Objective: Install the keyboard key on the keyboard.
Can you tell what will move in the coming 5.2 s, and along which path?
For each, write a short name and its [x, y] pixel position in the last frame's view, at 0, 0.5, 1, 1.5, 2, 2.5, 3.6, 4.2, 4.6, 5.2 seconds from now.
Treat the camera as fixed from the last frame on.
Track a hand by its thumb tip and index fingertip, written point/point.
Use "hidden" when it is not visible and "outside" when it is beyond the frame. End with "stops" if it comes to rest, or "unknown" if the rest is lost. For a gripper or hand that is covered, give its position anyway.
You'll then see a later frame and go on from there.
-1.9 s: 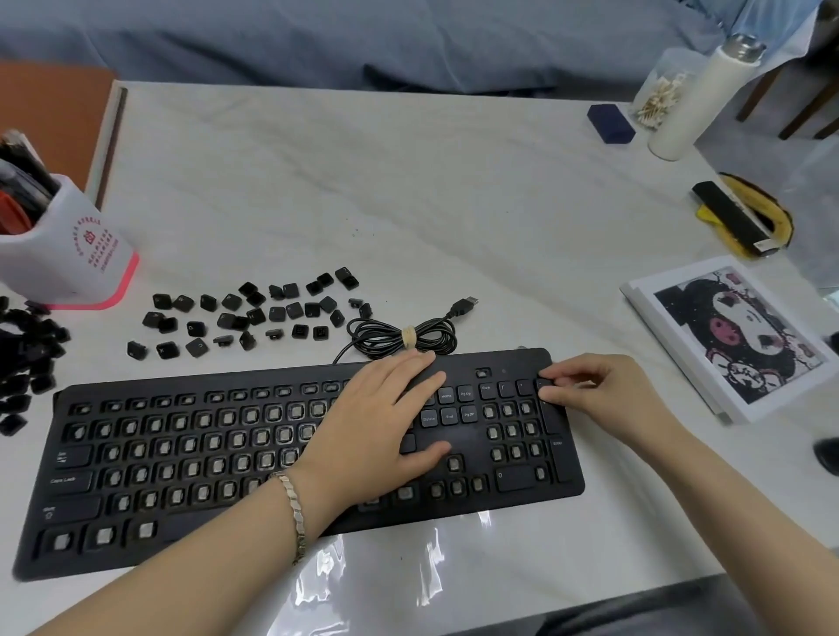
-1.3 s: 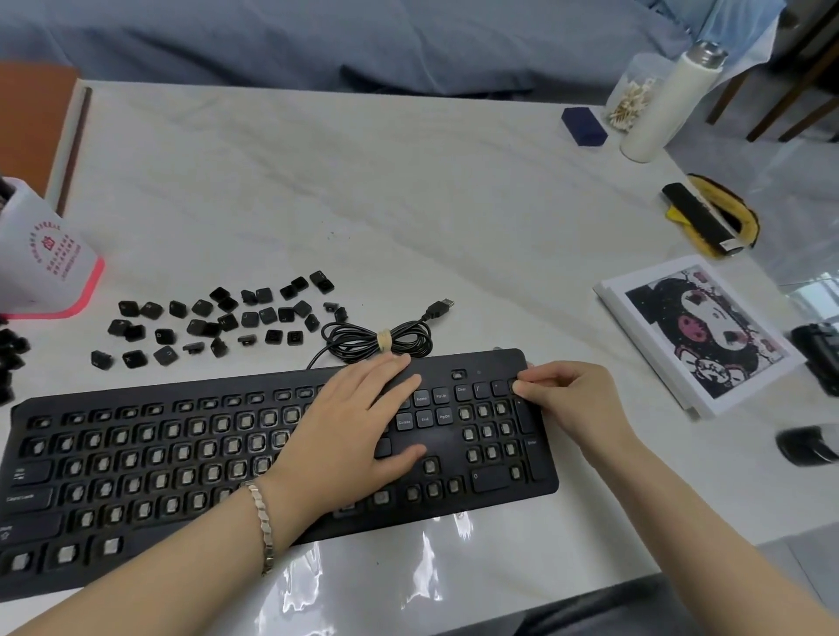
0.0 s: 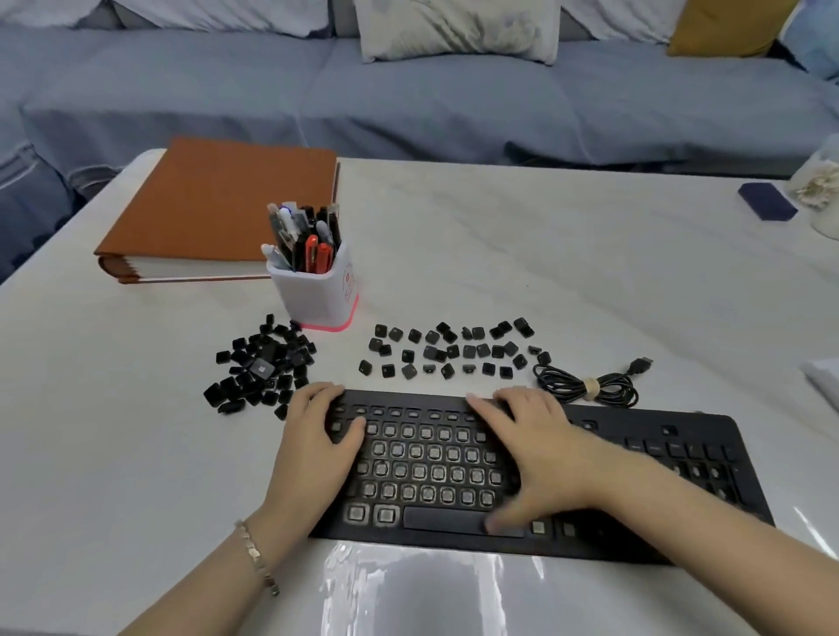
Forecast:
black keycap: [380, 330] [380, 331] [449, 358] [457, 417] [373, 455] [364, 461] stops
black keycap: [396, 334] [396, 334] [396, 334] [396, 334] [396, 334] [396, 334] [396, 334] [398, 333] [430, 430] [383, 462]
left hand: [359, 417]/[346, 385] [354, 420]/[346, 387] [344, 423]/[331, 389] [347, 429]/[332, 396] stops
right hand: [483, 529]/[463, 388] [383, 317]/[388, 310] [440, 363]/[431, 355] [441, 421]/[445, 398] [362, 455]/[362, 433] [351, 459]/[354, 436] [370, 402]/[373, 413] [403, 331]/[391, 328] [431, 436]/[413, 429] [377, 467]/[365, 441]

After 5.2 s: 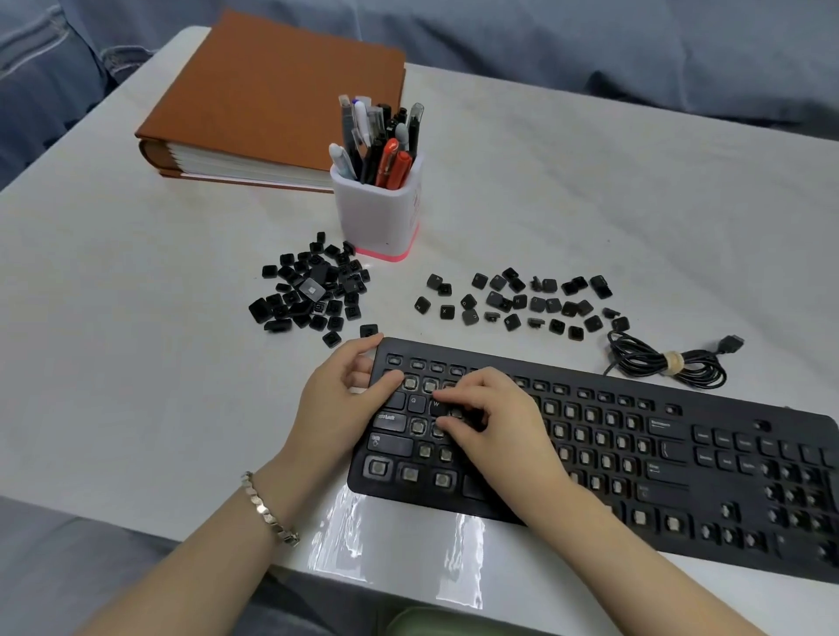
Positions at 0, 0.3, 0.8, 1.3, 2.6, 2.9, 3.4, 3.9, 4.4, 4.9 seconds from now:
black keycap: [480, 281] [480, 281] [480, 281] [480, 281] [480, 281] [479, 279] [521, 364] [476, 408] [460, 411] [459, 410]
right hand: [432, 412]/[422, 383] [426, 408]/[422, 375] [429, 406]/[426, 384] [429, 406]/[422, 385] [487, 273]/[481, 257] [476, 279]/[471, 270] [514, 365]/[507, 352] [465, 418]/[463, 400] [449, 413]/[452, 399] [452, 406]/[451, 399]

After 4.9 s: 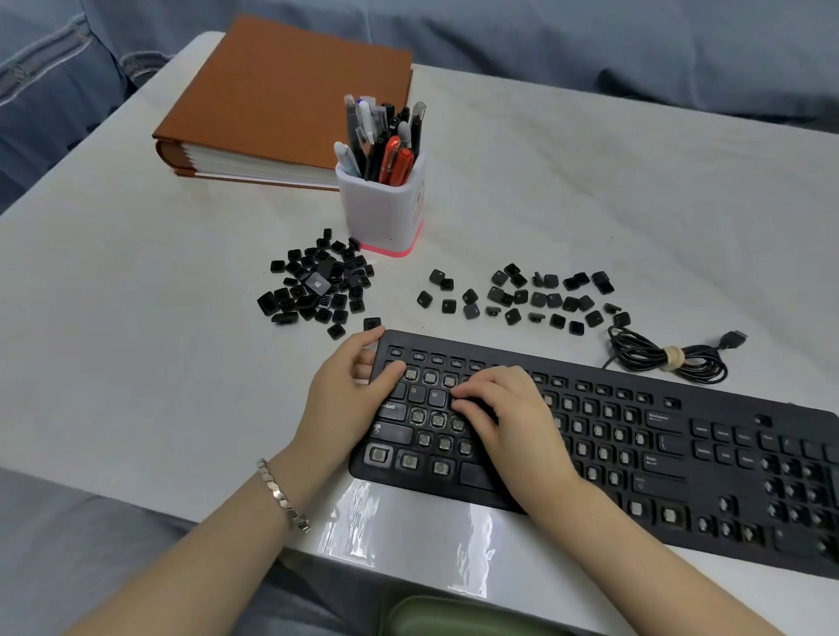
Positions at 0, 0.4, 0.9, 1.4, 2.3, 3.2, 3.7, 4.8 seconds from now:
black keycap: [499, 278] [499, 278] [499, 278] [499, 278] [495, 274] [497, 357] [474, 407] [477, 409]
left hand: [400, 361]/[390, 325] [450, 401]/[448, 363] [466, 403]/[461, 385] [461, 396]/[460, 383] [498, 267]/[500, 257] [502, 365]/[522, 350] [482, 416]/[484, 393] [484, 413]/[487, 403]
right hand: [451, 396]/[451, 391] [481, 386]/[476, 362] [569, 367]/[556, 359] [575, 369]/[558, 356] [604, 375]/[595, 362] stops

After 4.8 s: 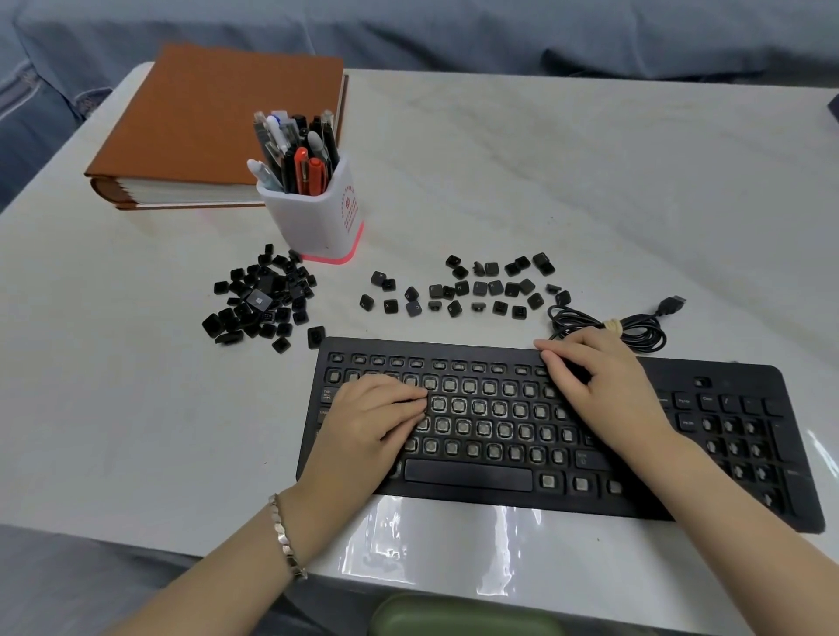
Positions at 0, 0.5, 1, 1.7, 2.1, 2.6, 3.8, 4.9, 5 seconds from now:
black keycap: [454, 261] [454, 261] [454, 261] [454, 261] [450, 249] [438, 247] [483, 381] [419, 403] [419, 403]
left hand: [423, 408]/[429, 398] [421, 405]/[428, 393] [418, 408]/[430, 397] [429, 337]/[422, 360] [445, 248]/[459, 242] [434, 236]/[441, 227] [403, 374]/[409, 356] [387, 384]/[389, 350] [388, 384]/[390, 349]
right hand: [544, 353]/[534, 341] [544, 353]/[533, 339] [544, 352]/[534, 340] [544, 355]/[533, 342] [549, 351]/[532, 343] [549, 350]/[534, 343] [466, 390]/[473, 372] [438, 409]/[438, 402] [435, 407]/[437, 401]

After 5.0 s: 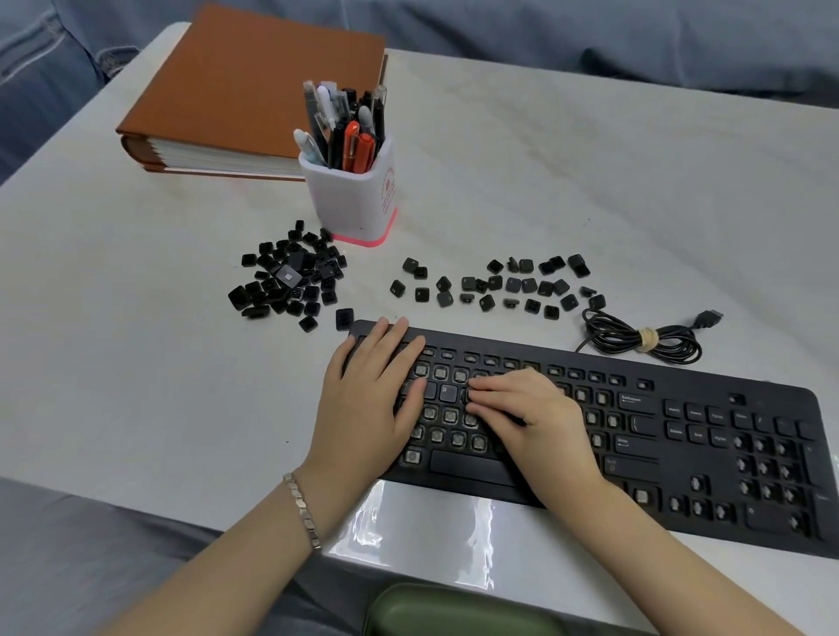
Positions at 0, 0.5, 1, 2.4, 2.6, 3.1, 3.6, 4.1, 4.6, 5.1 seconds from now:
black keycap: [494, 266] [494, 266] [494, 266] [548, 373] [543, 380] [533, 374] [515, 394] [508, 399] [496, 397] [491, 400]
right hand: [466, 400]/[466, 395] [465, 395]/[460, 392] [472, 414]/[463, 402] [547, 369]/[550, 348] [534, 384]/[536, 364] [517, 391]/[539, 341] [498, 404]/[493, 381] [499, 409]/[491, 384] [482, 404]/[488, 388] [473, 408]/[482, 395]

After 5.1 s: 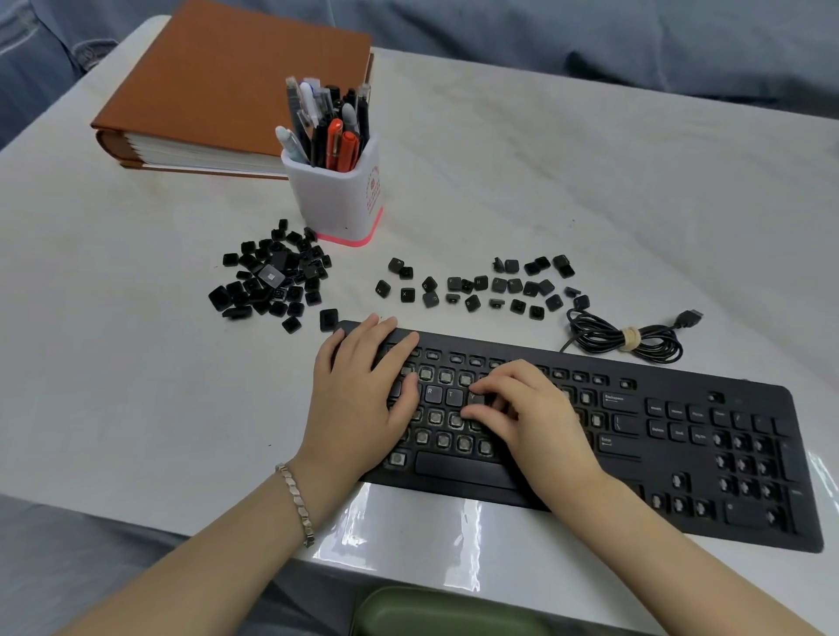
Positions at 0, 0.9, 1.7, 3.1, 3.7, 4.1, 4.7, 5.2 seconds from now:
black keycap: [511, 266] [511, 266] [491, 263] [494, 257] [522, 389] [505, 398] [498, 402] [496, 404]
right hand: [459, 409]/[468, 396] [473, 410]/[472, 390] [496, 263]/[480, 257] [502, 259]/[487, 255] [512, 406]/[512, 386] [498, 410]/[491, 385] [486, 411]/[481, 390] [473, 407]/[476, 387]

